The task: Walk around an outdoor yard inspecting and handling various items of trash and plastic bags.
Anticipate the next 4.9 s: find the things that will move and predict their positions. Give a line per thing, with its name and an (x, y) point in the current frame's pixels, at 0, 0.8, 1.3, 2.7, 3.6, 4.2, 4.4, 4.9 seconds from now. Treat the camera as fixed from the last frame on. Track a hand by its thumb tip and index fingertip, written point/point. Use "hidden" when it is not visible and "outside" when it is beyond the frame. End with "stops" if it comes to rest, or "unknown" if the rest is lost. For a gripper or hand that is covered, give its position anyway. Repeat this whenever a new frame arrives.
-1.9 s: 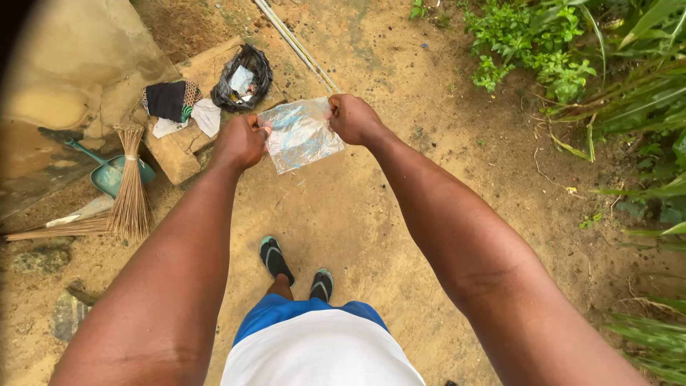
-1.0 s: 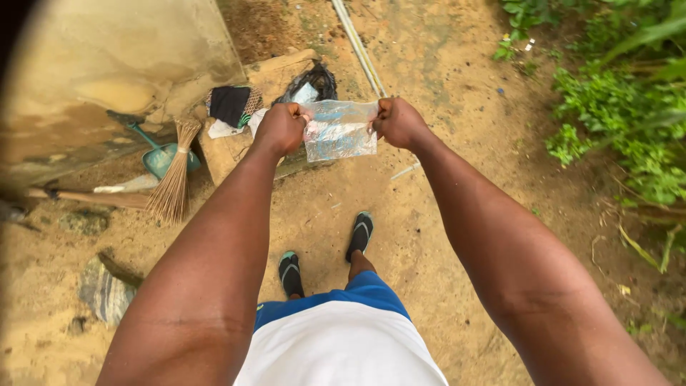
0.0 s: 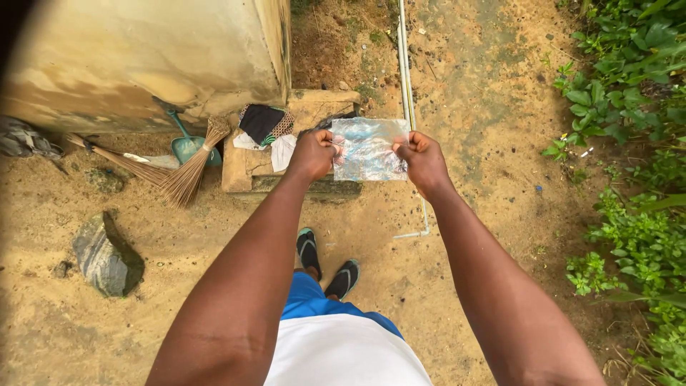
clear plastic sachet with blue print: (370, 149) (374, 129) (367, 124) (345, 133) (328, 149) stops
left hand: (337, 148)/(338, 142) (307, 125)/(309, 133) (319, 138)/(320, 149) (332, 161)/(324, 159) (309, 149)/(308, 148) (307, 153)/(303, 150) (309, 153)/(303, 149) (306, 152)/(297, 145)
right hand: (395, 146)/(393, 148) (395, 117)/(387, 117) (379, 110)/(374, 113) (354, 123)/(352, 124) (342, 133)/(346, 138) (337, 135)/(338, 128) (336, 136)/(338, 136) (334, 138)/(336, 134)

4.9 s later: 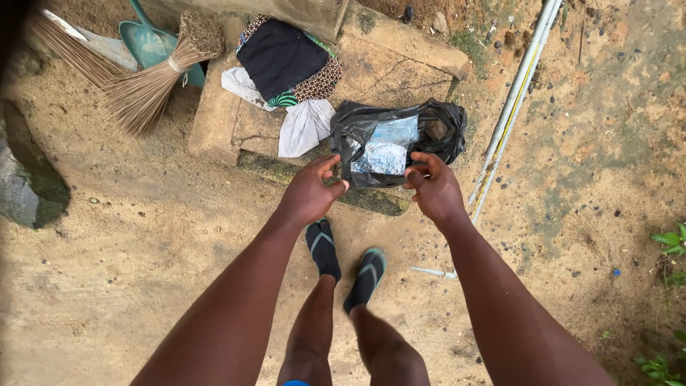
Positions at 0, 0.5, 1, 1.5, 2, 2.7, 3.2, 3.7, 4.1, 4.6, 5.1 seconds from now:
left hand: (347, 184)/(335, 154) (351, 184)/(344, 162) (360, 178)/(351, 155) (355, 180)/(352, 146) (324, 235)/(317, 189) outside outside outside outside outside outside
right hand: (408, 172)/(412, 157) (426, 189)/(420, 183) (444, 212)/(439, 206) (411, 178)/(419, 162) (426, 241)/(436, 221) outside outside outside outside outside outside

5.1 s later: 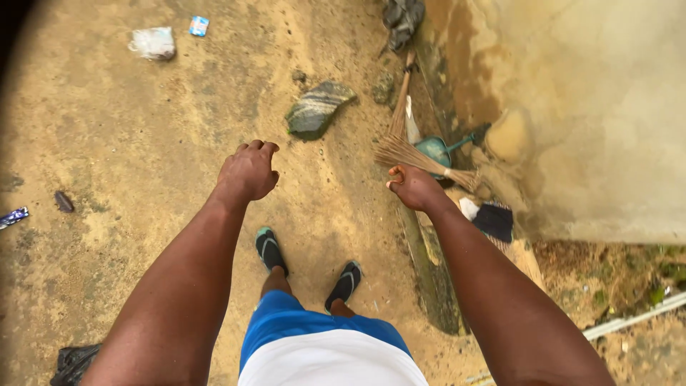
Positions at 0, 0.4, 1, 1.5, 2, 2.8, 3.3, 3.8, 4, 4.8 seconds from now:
left hand: (274, 175)/(272, 147) (180, 118)/(173, 123) (41, 94)/(64, 78) (15, 52)/(20, 67) outside/(1, 2) outside outside outside outside outside
right hand: (388, 184)/(394, 173) (310, 114)/(320, 115) (209, 65)/(227, 72) (177, 6)/(200, 13) outside outside outside outside outside outside

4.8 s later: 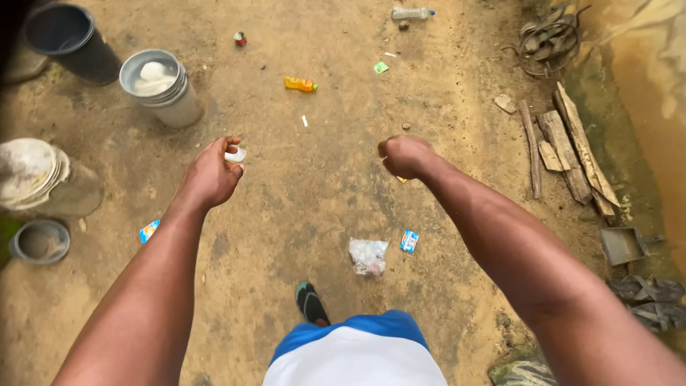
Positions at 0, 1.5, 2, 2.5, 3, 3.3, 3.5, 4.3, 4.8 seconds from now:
left hand: (240, 167)/(234, 143) outside outside outside outside outside outside outside outside
right hand: (388, 161)/(385, 158) outside outside outside outside outside outside outside outside

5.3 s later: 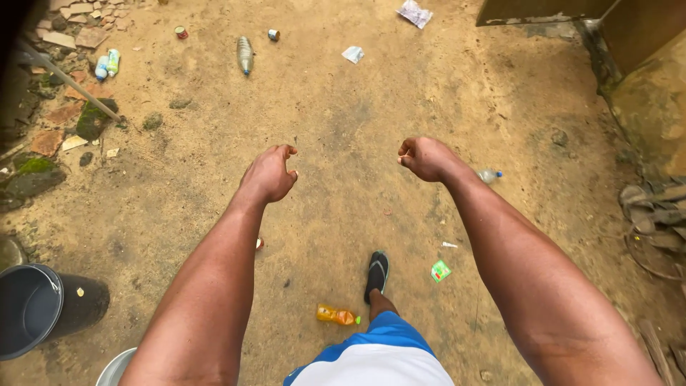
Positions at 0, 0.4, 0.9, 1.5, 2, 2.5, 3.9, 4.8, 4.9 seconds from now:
left hand: (293, 176)/(290, 152) (322, 113)/(316, 96) (319, 66)/(313, 52) (281, 18)/(277, 8) (261, 5)/outside outside outside outside outside
right hand: (400, 161)/(405, 155) (428, 94)/(430, 93) (449, 58)/(451, 59) (388, 13)/(394, 15) outside outside outside outside outside

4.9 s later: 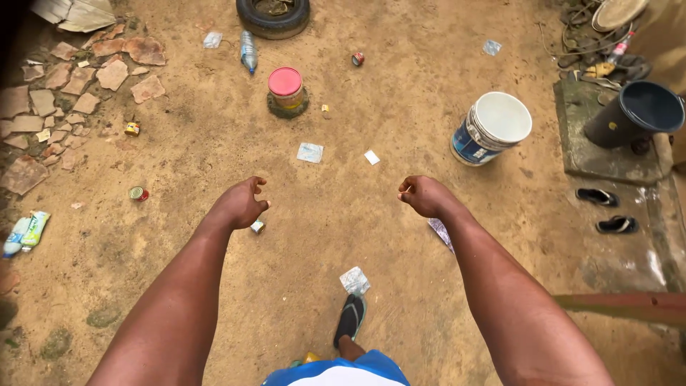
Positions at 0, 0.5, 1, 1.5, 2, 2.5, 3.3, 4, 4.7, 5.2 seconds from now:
left hand: (266, 205)/(259, 181) (286, 159)/(278, 139) (306, 101)/(302, 83) (285, 62)/(281, 48) (331, 17)/(329, 7) outside outside outside outside outside
right hand: (400, 197)/(404, 190) (426, 156)/(431, 153) (431, 114)/(436, 115) (399, 76)/(406, 77) (435, 44)/(438, 47) (492, 25)/(495, 25) outside outside outside outside

